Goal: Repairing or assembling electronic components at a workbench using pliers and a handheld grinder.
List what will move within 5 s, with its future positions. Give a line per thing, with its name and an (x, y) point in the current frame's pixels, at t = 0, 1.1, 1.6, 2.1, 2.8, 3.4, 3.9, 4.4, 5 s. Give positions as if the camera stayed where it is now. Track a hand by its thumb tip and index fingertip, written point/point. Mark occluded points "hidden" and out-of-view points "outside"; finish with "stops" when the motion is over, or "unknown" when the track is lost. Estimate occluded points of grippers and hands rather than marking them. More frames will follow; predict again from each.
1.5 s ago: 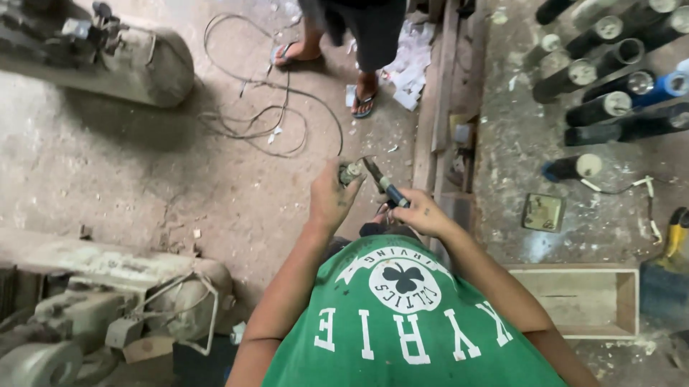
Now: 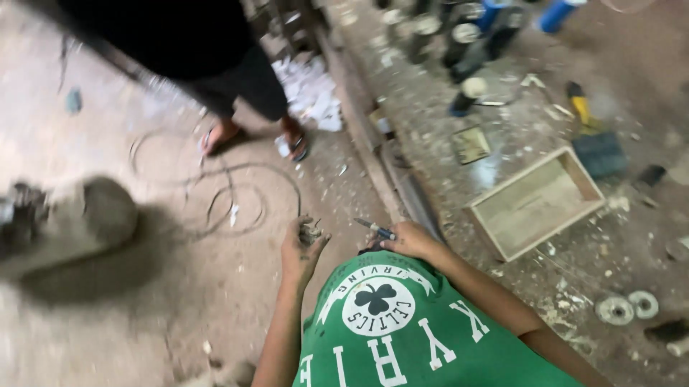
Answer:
blue-handled pliers: (377, 229) (498, 199) (509, 196) (541, 213) (565, 257) (565, 257) (565, 257) (565, 257) hidden
slim dark capacitor with dusty top: (309, 231) (411, 69) (458, 64) (473, 39) (479, 50) stops
small black capacitor: hidden (650, 173) (650, 173) (650, 173) (650, 173) (477, 201) (363, 220) (360, 252) (359, 306)
left hand: (329, 236)/(310, 221) (431, 79)/(427, 51) (464, 77)/(459, 61) (474, 52)/(478, 37) (454, 95)/(453, 74) (430, 134)/(437, 141) (376, 232)/(370, 217) (371, 304)/(368, 292) outside/(352, 361)
right hand: (378, 243)/(392, 242) (478, 204)/(481, 224) (490, 197)/(490, 218) (529, 211)/(529, 224) (637, 198)/(643, 204) (479, 129)/(465, 112) (546, 191)/(553, 169) (558, 212)/(564, 206) outside

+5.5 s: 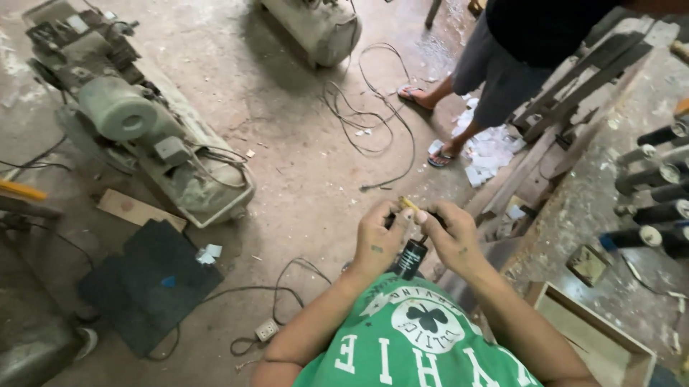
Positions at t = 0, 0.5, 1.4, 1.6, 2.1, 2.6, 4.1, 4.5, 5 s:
small black capacitor: (410, 258) (399, 248) (389, 246) (396, 221) (395, 252) (382, 233) (440, 246) (440, 235) (454, 219)
left hand: (410, 205)/(405, 212) (410, 231)/(401, 234) (401, 233)/(396, 233) (398, 219)/(391, 218) (395, 228)/(388, 236) (390, 217)/(387, 222) (481, 183)/(481, 198) (474, 172)/(475, 189) (491, 205)/(494, 188)
right hand: (420, 211)/(420, 218) (408, 240)/(409, 237) (397, 231)/(398, 229) (391, 227)/(395, 224) (402, 238)/(402, 232) (397, 248)/(402, 247) (469, 206)/(477, 210) (467, 207)/(469, 213) (539, 192)/(538, 197)

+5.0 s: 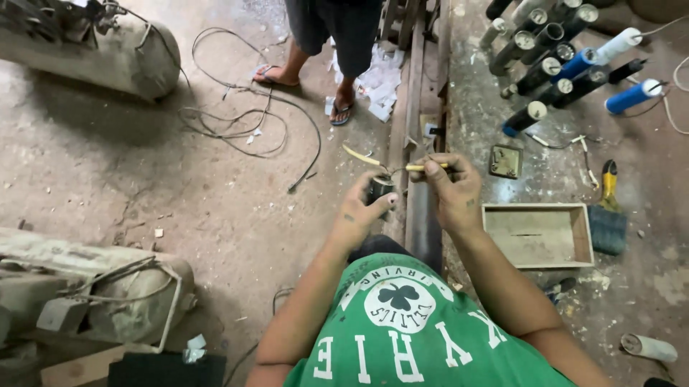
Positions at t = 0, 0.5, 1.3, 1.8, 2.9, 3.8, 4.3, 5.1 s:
blue-handled pliers: (558, 289) (558, 289) (558, 289) (558, 289) (453, 220) (356, 177) (355, 150) (369, 158)
small black capacitor: (379, 191) (385, 201) (371, 202) (357, 193) (388, 183) hidden hidden hidden
left hand: (396, 199)/(389, 174) (408, 203)/(401, 188) (373, 177)/(385, 198) (365, 178)/(364, 179) (396, 173)/(402, 182) (311, 179)/(313, 187) (339, 207)/(342, 209) (276, 283)/(281, 285)
right hand: (427, 163)/(430, 164) (404, 165)/(414, 160) (402, 156)/(404, 155) (486, 191)/(501, 181) (446, 252)/(438, 232) (356, 200)/(372, 215) (326, 173)/(336, 181) (373, 177)/(378, 171)

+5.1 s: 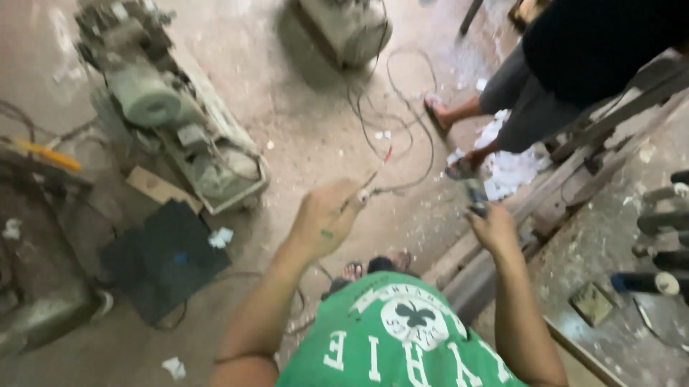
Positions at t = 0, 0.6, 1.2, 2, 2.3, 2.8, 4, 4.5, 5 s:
blue-handled pliers: (476, 198) (404, 232) (408, 194) (629, 353) (645, 342) (678, 371) outside stops
small black capacitor: hidden hidden hidden (524, 201) (623, 219) (645, 236) hidden hidden (677, 242)
left hand: (363, 200)/(361, 207) (349, 216)/(348, 223) (352, 188)/(355, 195) (535, 218)/(529, 202) (629, 225)/(637, 213) (645, 241)/(643, 236) (657, 204)/(682, 197) (681, 350)/outside outside
right hand: (464, 215)/(472, 216) (398, 259)/(393, 245) (403, 215)/(411, 225) (592, 349)/(585, 363) (604, 340)/(615, 355) (631, 358)/(654, 380) outside outside (665, 323)/(643, 323)

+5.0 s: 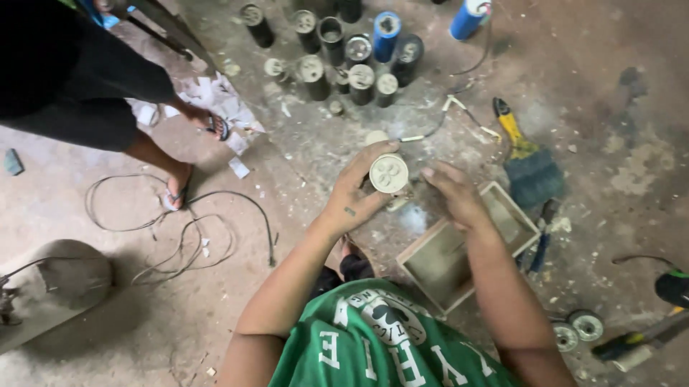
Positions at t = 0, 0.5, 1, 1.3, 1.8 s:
off-white capacitor: (389, 174) (286, 181) (226, 219) (186, 278) (186, 378)
yellow-handled paintbrush: (523, 153) (518, 138) (378, 208) (206, 293) (177, 385)
left hand: (407, 191)/(397, 146) (302, 185)/(291, 164) (242, 226)/(226, 205) (195, 285)/(177, 270) outside/(177, 374)
right hand: (421, 167)/(421, 163) (505, 149)/(527, 144) unknown

